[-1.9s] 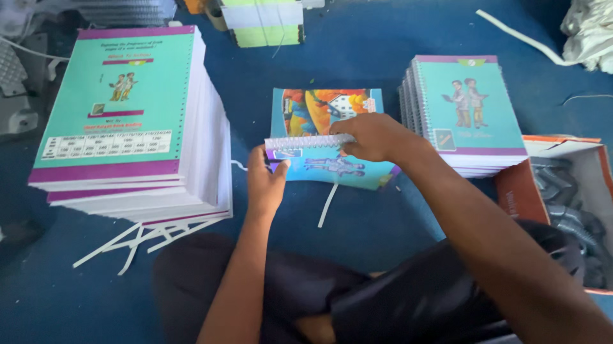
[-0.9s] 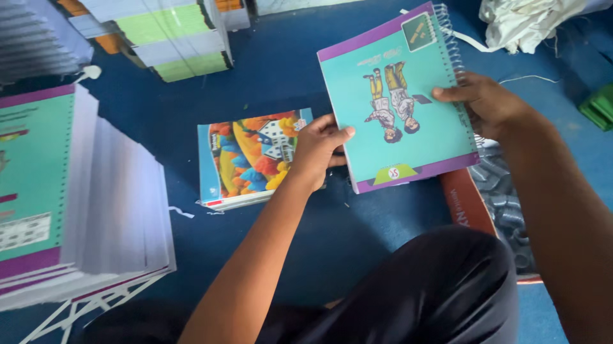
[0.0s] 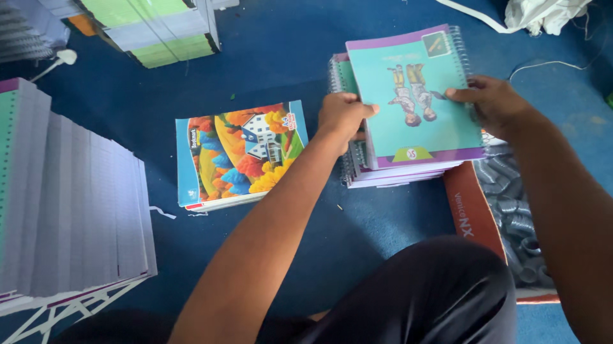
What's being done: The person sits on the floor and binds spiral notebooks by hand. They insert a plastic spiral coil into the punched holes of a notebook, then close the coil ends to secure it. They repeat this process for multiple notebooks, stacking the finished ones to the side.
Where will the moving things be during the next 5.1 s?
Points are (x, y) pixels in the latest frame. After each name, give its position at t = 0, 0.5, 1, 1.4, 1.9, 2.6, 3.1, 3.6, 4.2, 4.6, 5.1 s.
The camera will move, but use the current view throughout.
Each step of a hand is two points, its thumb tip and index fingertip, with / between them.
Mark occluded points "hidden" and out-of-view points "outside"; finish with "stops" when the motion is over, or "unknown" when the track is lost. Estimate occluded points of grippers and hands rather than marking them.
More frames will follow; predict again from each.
teal spiral-bound notebook: (414, 96) (408, 100) (403, 100) (404, 102) (406, 101) (397, 116) stops
teal unbound punched notebook: (8, 177) (8, 177) (8, 177) (8, 177) (8, 177) (8, 177) (8, 177) (8, 177) outside outside outside
left hand: (377, 107)/(375, 106) (369, 114)/(362, 118) (361, 118)/(358, 122) (355, 121)/(358, 119) (357, 122)/(360, 117) (350, 113)/(352, 113) (274, 167)/(276, 170) (174, 187)/(175, 185) (41, 194)/outside (42, 199)/outside (13, 189)/outside
right hand: (448, 92)/(444, 88) (435, 97)/(449, 93) (434, 99)/(458, 86) (432, 99)/(453, 89) (433, 98)/(453, 96) (444, 81)/(465, 73) (310, 141)/(317, 128) (259, 196)/(264, 178) (242, 201)/(249, 179) (244, 196)/(250, 174) (229, 203)/(230, 187)

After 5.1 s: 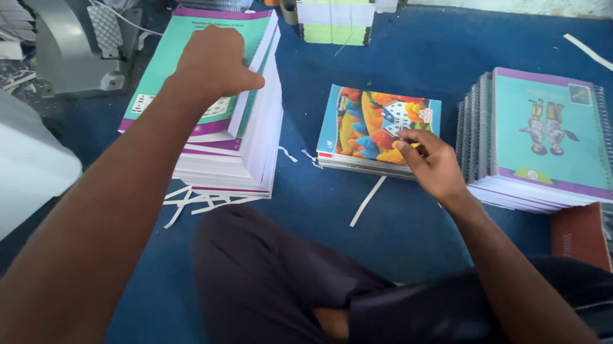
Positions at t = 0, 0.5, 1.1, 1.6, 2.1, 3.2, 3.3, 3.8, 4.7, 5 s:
teal unbound punched notebook: (199, 69) (212, 69) (206, 69) (214, 66) (199, 68) (205, 67) (203, 66) (208, 67) (201, 66) (238, 77)
left hand: (251, 80)/(227, 69) (245, 69)/(231, 55) (247, 71)/(220, 68) (256, 62)/(223, 62) (258, 82)/(242, 62) (260, 73)/(244, 58) (261, 76)/(246, 61) (258, 78)/(252, 64) (247, 79)/(248, 60) (270, 37)/(276, 25)
right hand: (400, 145)/(399, 134) (290, 139)/(287, 116) (223, 91)/(219, 92) (225, 89)/(230, 100) (224, 114)/(239, 111) (232, 109)/(243, 106) (234, 111)/(240, 109) (237, 98)/(243, 104) (242, 125)/(238, 111) (277, 105)/(267, 95)

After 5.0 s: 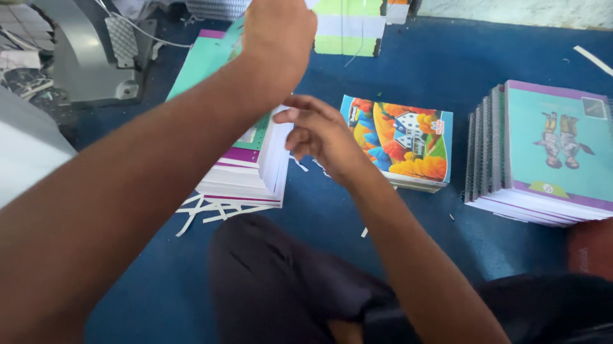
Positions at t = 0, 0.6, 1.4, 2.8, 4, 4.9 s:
teal unbound punched notebook: (251, 81) (406, 76) (449, 76) (444, 77) (444, 80) (414, 112)
left hand: (286, 42)/(292, 30) (409, 6)/(404, 4) (395, 77)/(392, 57) (399, 85)/(389, 66) (400, 95)/(387, 71) (379, 117)/(371, 109)
right hand: (296, 112)/(284, 101) (457, 82)/(432, 72) (468, 92)/(489, 67) (459, 96)/(477, 71) (453, 107)/(473, 79) (487, 88)/(456, 106)

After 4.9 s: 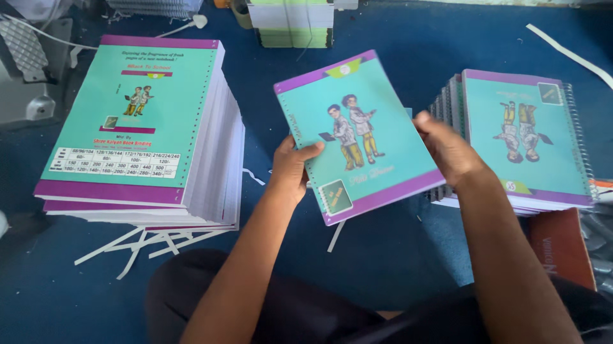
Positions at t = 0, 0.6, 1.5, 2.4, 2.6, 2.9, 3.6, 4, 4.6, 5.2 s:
teal unbound punched notebook: (358, 136) (342, 132) (380, 133) (376, 118) (374, 123) (369, 122) stops
left hand: (322, 144)/(315, 133) (319, 146)/(309, 138) (250, 122)/(306, 126) (305, 133)/(305, 121) (309, 137)/(301, 119) (311, 138)/(290, 108) (305, 135)/(298, 119) (309, 137)/(295, 114) (306, 137)/(295, 119) (310, 140)/(292, 112)
right hand: (425, 114)/(400, 125) (388, 146)/(379, 137) (434, 147)/(424, 126) (419, 139)/(418, 124) (417, 143)/(418, 124) (418, 141)/(424, 118) (422, 135)/(426, 119) (420, 138)/(423, 120) (417, 136)/(423, 116) (417, 137)/(425, 111)

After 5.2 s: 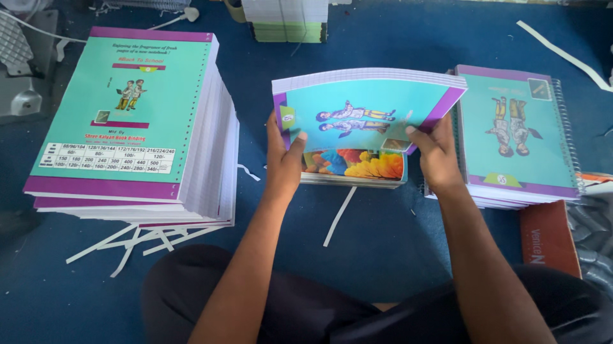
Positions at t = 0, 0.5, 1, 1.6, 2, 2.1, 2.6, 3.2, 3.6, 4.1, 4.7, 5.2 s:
teal unbound punched notebook: (362, 112) (365, 110) (366, 112) (361, 128) (357, 140) (356, 140) stops
left hand: (304, 134)/(285, 106) (300, 131)/(290, 115) (304, 131)/(294, 116) (304, 135)/(301, 127) (306, 142)/(303, 138) (306, 141)/(303, 138) (305, 144)/(299, 140) (306, 151)/(290, 147) (303, 141)/(280, 138) (288, 157)/(272, 156) (257, 149)/(284, 159) (257, 148)/(285, 160)
right hand: (411, 130)/(419, 104) (415, 127)/(421, 107) (411, 129)/(415, 116) (413, 134)/(411, 124) (405, 144)/(411, 140) (403, 144)/(408, 140) (402, 148)/(413, 141) (401, 150)/(423, 135) (405, 142)/(426, 140) (407, 153)/(408, 160) (451, 161)/(404, 174) (455, 160)/(395, 171)

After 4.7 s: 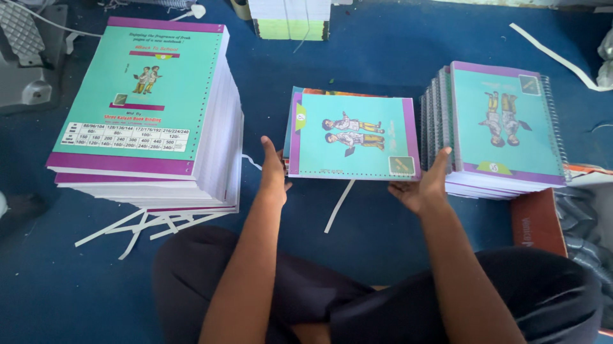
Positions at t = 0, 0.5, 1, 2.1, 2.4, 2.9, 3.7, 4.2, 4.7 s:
left hand: (265, 140)/(289, 152) (265, 138)/(291, 151) (266, 137)/(289, 150) (272, 142)/(294, 159) (271, 141)/(287, 157) (273, 150)/(292, 163) (266, 152)/(291, 158) (258, 151)/(282, 159) (275, 149)/(277, 148)
right hand: (451, 150)/(405, 166) (455, 150)/(397, 163) (451, 146)/(395, 158) (448, 143)/(402, 150) (438, 149)/(402, 167) (411, 177)/(409, 163) (401, 192)/(396, 169) (397, 195)/(391, 173) (422, 178)/(415, 180)

